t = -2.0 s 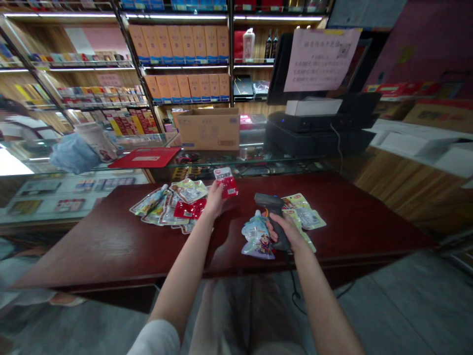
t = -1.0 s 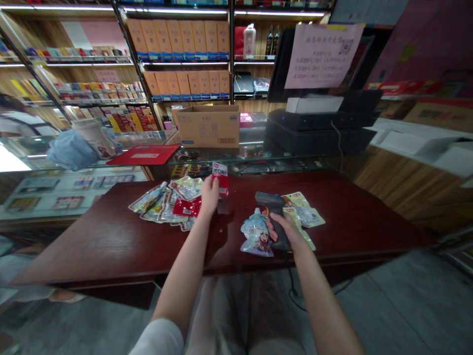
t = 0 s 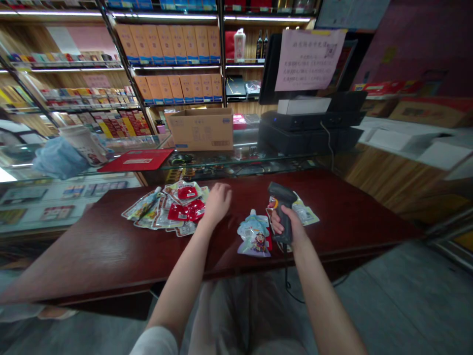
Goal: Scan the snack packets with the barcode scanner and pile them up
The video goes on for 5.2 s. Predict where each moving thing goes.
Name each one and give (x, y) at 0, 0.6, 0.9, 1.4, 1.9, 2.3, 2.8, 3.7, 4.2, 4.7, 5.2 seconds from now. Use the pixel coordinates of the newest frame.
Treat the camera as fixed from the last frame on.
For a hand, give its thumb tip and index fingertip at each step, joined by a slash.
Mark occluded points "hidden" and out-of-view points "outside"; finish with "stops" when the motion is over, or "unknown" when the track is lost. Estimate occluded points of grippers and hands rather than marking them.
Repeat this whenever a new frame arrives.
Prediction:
dark gray barcode scanner: (284, 206) (318, 211) (325, 213) (326, 214) (327, 214) (327, 214) (293, 203) (275, 208) stops
yellow and clear snack packet: (303, 210) (303, 210) (303, 210) (303, 206) (299, 197) (275, 178) (229, 179) (222, 183) (212, 179) (188, 187) (181, 185)
left hand: (229, 192)/(230, 189) (253, 206)/(255, 205) (275, 204)/(274, 202) (290, 203)/(277, 197) (282, 196)/(278, 187) (261, 174)/(257, 170) (219, 173)/(229, 171) (219, 181)/(221, 178) (210, 179)/(209, 177) (187, 189)/(165, 181) (199, 190)/(199, 187)
right hand: (280, 207)/(273, 208) (310, 208)/(310, 213) (318, 210)/(312, 210) (323, 210)/(315, 210) (323, 210)/(316, 210) (323, 210)/(314, 208) (288, 202)/(283, 205) (268, 206)/(265, 208) stops

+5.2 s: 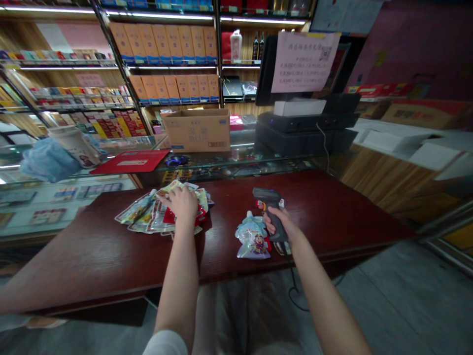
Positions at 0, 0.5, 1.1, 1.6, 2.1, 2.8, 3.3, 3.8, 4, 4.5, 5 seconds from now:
dark gray barcode scanner: (273, 210) (295, 206) (313, 209) (315, 213) (294, 204) (274, 211) (274, 211) (277, 210) (278, 208) (286, 220) (295, 234)
small red snack packet: (268, 202) (268, 202) (272, 202) (258, 185) (232, 179) (223, 185) (223, 185) (212, 187) (193, 196) (175, 203) hidden
left hand: (194, 192)/(194, 189) (223, 189)/(225, 185) (270, 205)/(269, 193) (263, 190)/(256, 186) (233, 172)/(236, 174) (217, 178)/(226, 176) (218, 176)/(226, 177) (210, 178)/(210, 178) (190, 184)/(186, 183) (169, 195)/(156, 191) (185, 197)/(177, 191)
right hand: (267, 208)/(261, 207) (290, 204)/(285, 206) (308, 207)/(300, 205) (309, 210)/(302, 209) (289, 203)/(280, 202) (268, 208)/(263, 211) (268, 209)/(262, 210) (271, 208)/(264, 208) (273, 207)/(266, 206) (280, 219)/(272, 215) (287, 230)/(285, 232)

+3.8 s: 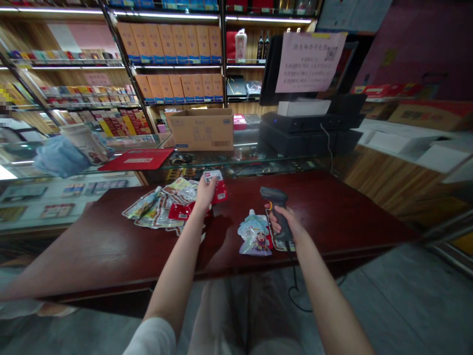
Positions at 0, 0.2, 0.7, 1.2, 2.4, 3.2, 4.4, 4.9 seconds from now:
dark gray barcode scanner: (279, 209) (280, 207) (289, 218) (297, 233) (286, 232) (259, 217) (262, 221) (263, 221)
small red snack packet: (216, 185) (197, 194) (179, 200) hidden (170, 209) (170, 209) hidden hidden
light blue spouted cartoon pouch: (254, 234) (254, 234) (254, 234) (254, 234) (244, 210) (226, 192) (188, 186) (189, 192)
left hand: (214, 176)/(214, 176) (195, 182)/(190, 180) (174, 192)/(162, 188) (190, 194)/(183, 188) (245, 207)/(236, 199) (223, 180)/(231, 184) (181, 174)/(183, 181) (176, 183)/(171, 180)
right hand: (274, 206)/(267, 206) (276, 206)/(268, 205) (282, 217)/(275, 214) (289, 228)/(287, 230) (278, 229)/(275, 227) (251, 214)/(248, 216) (254, 221)/(251, 219) (256, 221)/(255, 221)

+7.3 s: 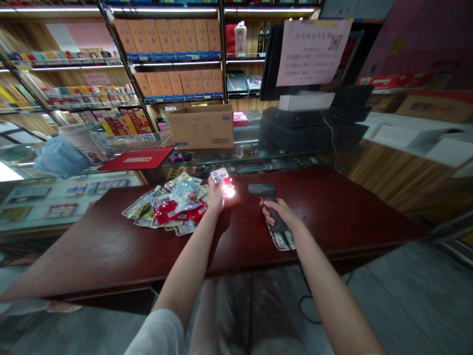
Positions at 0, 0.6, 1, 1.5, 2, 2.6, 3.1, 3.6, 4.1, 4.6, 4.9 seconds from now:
dark gray barcode scanner: (270, 203) (272, 200) (272, 202) (272, 201) (274, 201) (285, 196) (317, 197) (312, 204) (310, 205) (278, 206) (282, 208)
small red snack packet: (223, 183) (211, 179) (186, 186) (182, 189) stops
yellow and clear snack packet: (282, 235) (282, 235) (282, 235) (282, 235) (282, 235) (282, 235) (290, 227) (273, 204) (254, 189) (228, 181) (226, 184)
left hand: (223, 177)/(218, 173) (210, 177)/(202, 168) (184, 181)/(175, 174) (178, 183)/(178, 181) (173, 185)/(175, 181) (239, 198)/(241, 193) (267, 211)/(264, 204) (249, 188)/(248, 187) (240, 180)/(239, 180) (223, 177)/(220, 175) (224, 178)/(220, 176)
right hand: (263, 202)/(262, 205) (267, 199)/(261, 200) (266, 200)/(260, 199) (267, 200)/(261, 199) (267, 199)/(262, 199) (280, 195)/(272, 193) (312, 195)/(302, 193) (308, 201)/(298, 199) (305, 204)/(295, 202) (273, 204)/(267, 204) (276, 206)/(271, 207)

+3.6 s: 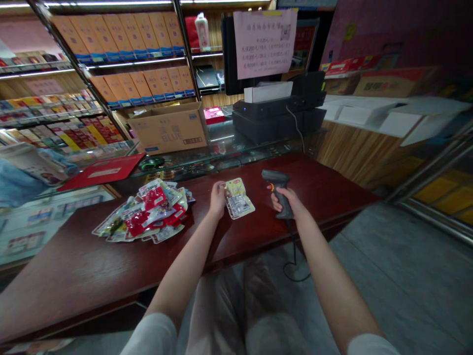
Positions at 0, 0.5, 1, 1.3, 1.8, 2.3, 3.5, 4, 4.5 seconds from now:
dark gray barcode scanner: (280, 190) (278, 192) (250, 197) (254, 198) stops
yellow and clear snack packet: (237, 197) (218, 185) (195, 182) (194, 185) (198, 186) (199, 186) (196, 188) (184, 195) (188, 206)
left hand: (224, 185)/(224, 184) (213, 178)/(213, 178) (195, 177)/(193, 176) (196, 179)/(194, 177) (199, 181)/(197, 179) (200, 181)/(198, 180) (201, 183)/(198, 181) (190, 189)/(180, 180) (181, 192)/(178, 182)
right hand: (276, 188)/(269, 187) (273, 191)/(266, 190) (244, 196)/(241, 197) (247, 198)/(244, 199) stops

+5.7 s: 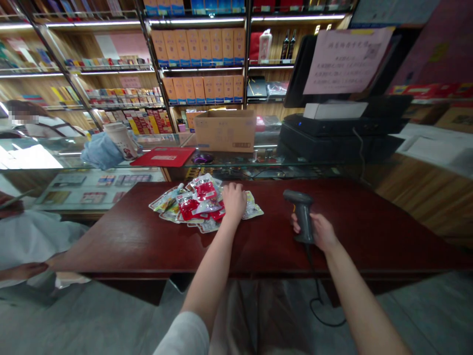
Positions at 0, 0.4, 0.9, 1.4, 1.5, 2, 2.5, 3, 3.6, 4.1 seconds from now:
dark gray barcode scanner: (302, 212) (280, 200) (263, 192) (238, 186) (225, 194) (194, 202) (200, 201) (202, 202) (248, 199) (253, 209)
small red snack packet: (205, 188) (205, 188) (205, 188) (205, 188) (205, 188) (210, 192) (215, 194) (252, 181) (287, 187) (287, 186)
left hand: (242, 192)/(243, 189) (267, 191)/(268, 194) (260, 186)/(263, 189) (226, 179)/(242, 185) (217, 182)/(236, 188) (182, 195)/(207, 205) (189, 195)/(210, 206) (192, 194)/(212, 204) (246, 188)/(257, 200) (256, 199)/(259, 214)
right hand: (308, 212)/(301, 214) (280, 202)/(284, 196) (265, 206)/(270, 198) (266, 198)/(264, 197) (260, 196)/(259, 195) (214, 191)/(218, 192) (216, 193)/(222, 195) (253, 190)/(259, 183) (288, 187)/(292, 182) (286, 188)/(289, 185)

